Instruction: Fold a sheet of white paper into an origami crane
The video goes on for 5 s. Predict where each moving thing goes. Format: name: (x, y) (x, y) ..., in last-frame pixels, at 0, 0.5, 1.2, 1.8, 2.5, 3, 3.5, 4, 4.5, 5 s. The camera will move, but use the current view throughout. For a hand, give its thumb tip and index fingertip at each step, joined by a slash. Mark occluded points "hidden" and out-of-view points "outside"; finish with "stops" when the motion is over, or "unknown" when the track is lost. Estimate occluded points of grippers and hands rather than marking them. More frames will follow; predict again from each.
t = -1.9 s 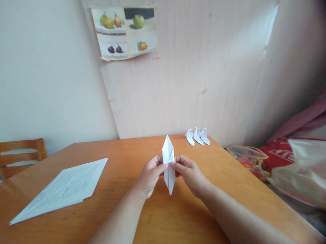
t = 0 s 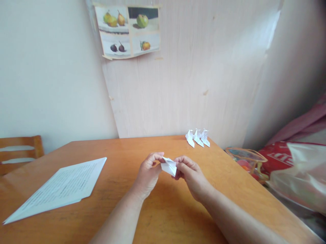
partly folded white origami paper: (169, 166) (175, 171) (171, 168) (169, 165) (169, 166) (168, 166) (168, 165) (167, 166) (167, 168) (167, 170)

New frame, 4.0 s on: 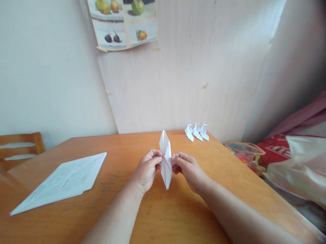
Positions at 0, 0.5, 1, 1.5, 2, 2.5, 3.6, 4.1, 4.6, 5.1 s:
partly folded white origami paper: (166, 159) (166, 161) (166, 163) (167, 165) (167, 165) (167, 165) (166, 164) (165, 165) (164, 166) (163, 168)
left hand: (163, 159)/(160, 157) (164, 159)/(162, 157) (167, 157)/(164, 159) (167, 159)/(168, 159) (166, 158)/(168, 161) (166, 156)/(168, 162) (167, 159)/(165, 153) (165, 160)/(163, 152) (165, 160)/(164, 154) (165, 161)/(163, 160)
right hand: (172, 159)/(173, 163) (172, 159)/(173, 164) (171, 159)/(173, 164) (168, 161)/(173, 164) (169, 160)/(173, 164) (168, 161)/(173, 164) (170, 160)/(171, 153) (170, 165)/(166, 157) (169, 168)/(166, 160) (167, 167)/(166, 163)

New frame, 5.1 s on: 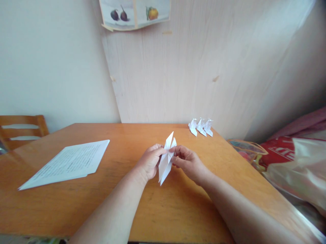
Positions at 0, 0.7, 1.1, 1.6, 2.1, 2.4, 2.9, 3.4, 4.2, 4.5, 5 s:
partly folded white origami paper: (167, 159) (167, 158) (168, 155) (172, 155) (174, 154) (173, 154) (174, 152) (172, 152) stops
left hand: (169, 152)/(166, 151) (169, 155)/(166, 153) (168, 150)/(166, 148) (172, 152)/(168, 150) (171, 152)/(170, 154) (173, 153)/(169, 155) (177, 155)/(175, 152) (169, 152)/(171, 151) (170, 151)/(170, 149) (173, 151)/(173, 150) (175, 150)/(172, 148)
right hand: (170, 158)/(170, 154) (171, 158)/(169, 157) (175, 152)/(175, 143) (175, 154)/(177, 154) (177, 153)/(178, 154) (175, 153)/(177, 154) (175, 153)/(177, 152) (175, 149)/(178, 148) (176, 149)/(178, 154) (176, 151)/(180, 154) (176, 148)/(178, 155)

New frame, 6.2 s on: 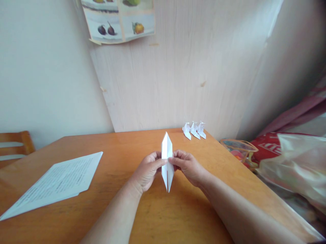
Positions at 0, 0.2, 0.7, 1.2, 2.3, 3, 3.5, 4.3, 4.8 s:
partly folded white origami paper: (168, 162) (168, 157) (170, 151) (168, 157) (166, 160) (166, 160) (166, 161) (167, 169) (168, 163)
left hand: (169, 160)/(168, 156) (170, 160)/(168, 155) (174, 165)/(172, 160) (170, 160)/(169, 157) (167, 158)/(165, 156) (166, 159)/(166, 155) (167, 159)/(166, 156) (167, 167)/(166, 157) (167, 167)/(166, 160)
right hand: (169, 158)/(172, 161) (170, 157)/(171, 159) (172, 158)/(168, 158) (172, 158)/(171, 160) (170, 159)/(174, 151) (170, 159)/(174, 152) (169, 158)/(172, 155) (171, 158)/(171, 157) (176, 154)/(179, 143)

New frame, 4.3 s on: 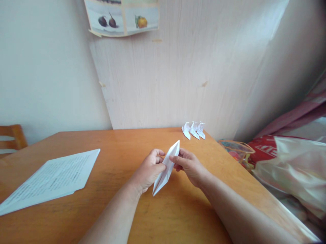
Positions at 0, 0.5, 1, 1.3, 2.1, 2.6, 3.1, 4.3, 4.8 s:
partly folded white origami paper: (167, 168) (168, 163) (170, 178) (171, 181) (173, 182) (174, 185) (173, 188) stops
left hand: (167, 166)/(166, 156) (167, 167)/(166, 159) (164, 179)/(170, 172) (166, 179)/(169, 177) (156, 160)/(157, 159) (165, 174)/(169, 175) (168, 176)/(174, 179) (166, 179)/(175, 180) (164, 180)/(171, 179)
right hand: (171, 158)/(172, 157) (176, 154)/(179, 143) (174, 172)/(166, 172) (175, 174)/(174, 182) (178, 178)/(175, 177) (177, 180)/(176, 180) (179, 179)/(178, 180) (185, 188)/(179, 185) (179, 184)/(174, 184)

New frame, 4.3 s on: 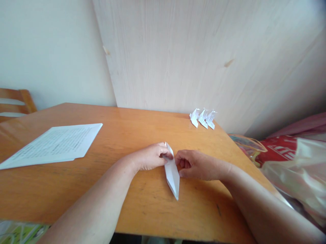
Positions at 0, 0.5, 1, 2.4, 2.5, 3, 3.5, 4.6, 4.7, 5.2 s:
left hand: (165, 162)/(175, 164) (163, 162)/(171, 163) (161, 163)/(167, 166) (168, 162)/(171, 164) (166, 161)/(169, 163) (167, 158)/(167, 160) (165, 158)/(165, 157) (169, 157)/(167, 158) stops
right hand: (184, 173)/(179, 169) (178, 169)/(173, 168) (178, 167)/(176, 170) (175, 159)/(179, 164) (175, 158)/(179, 164) (175, 158)/(179, 163) (174, 158)/(179, 162) (171, 160)/(177, 162) stops

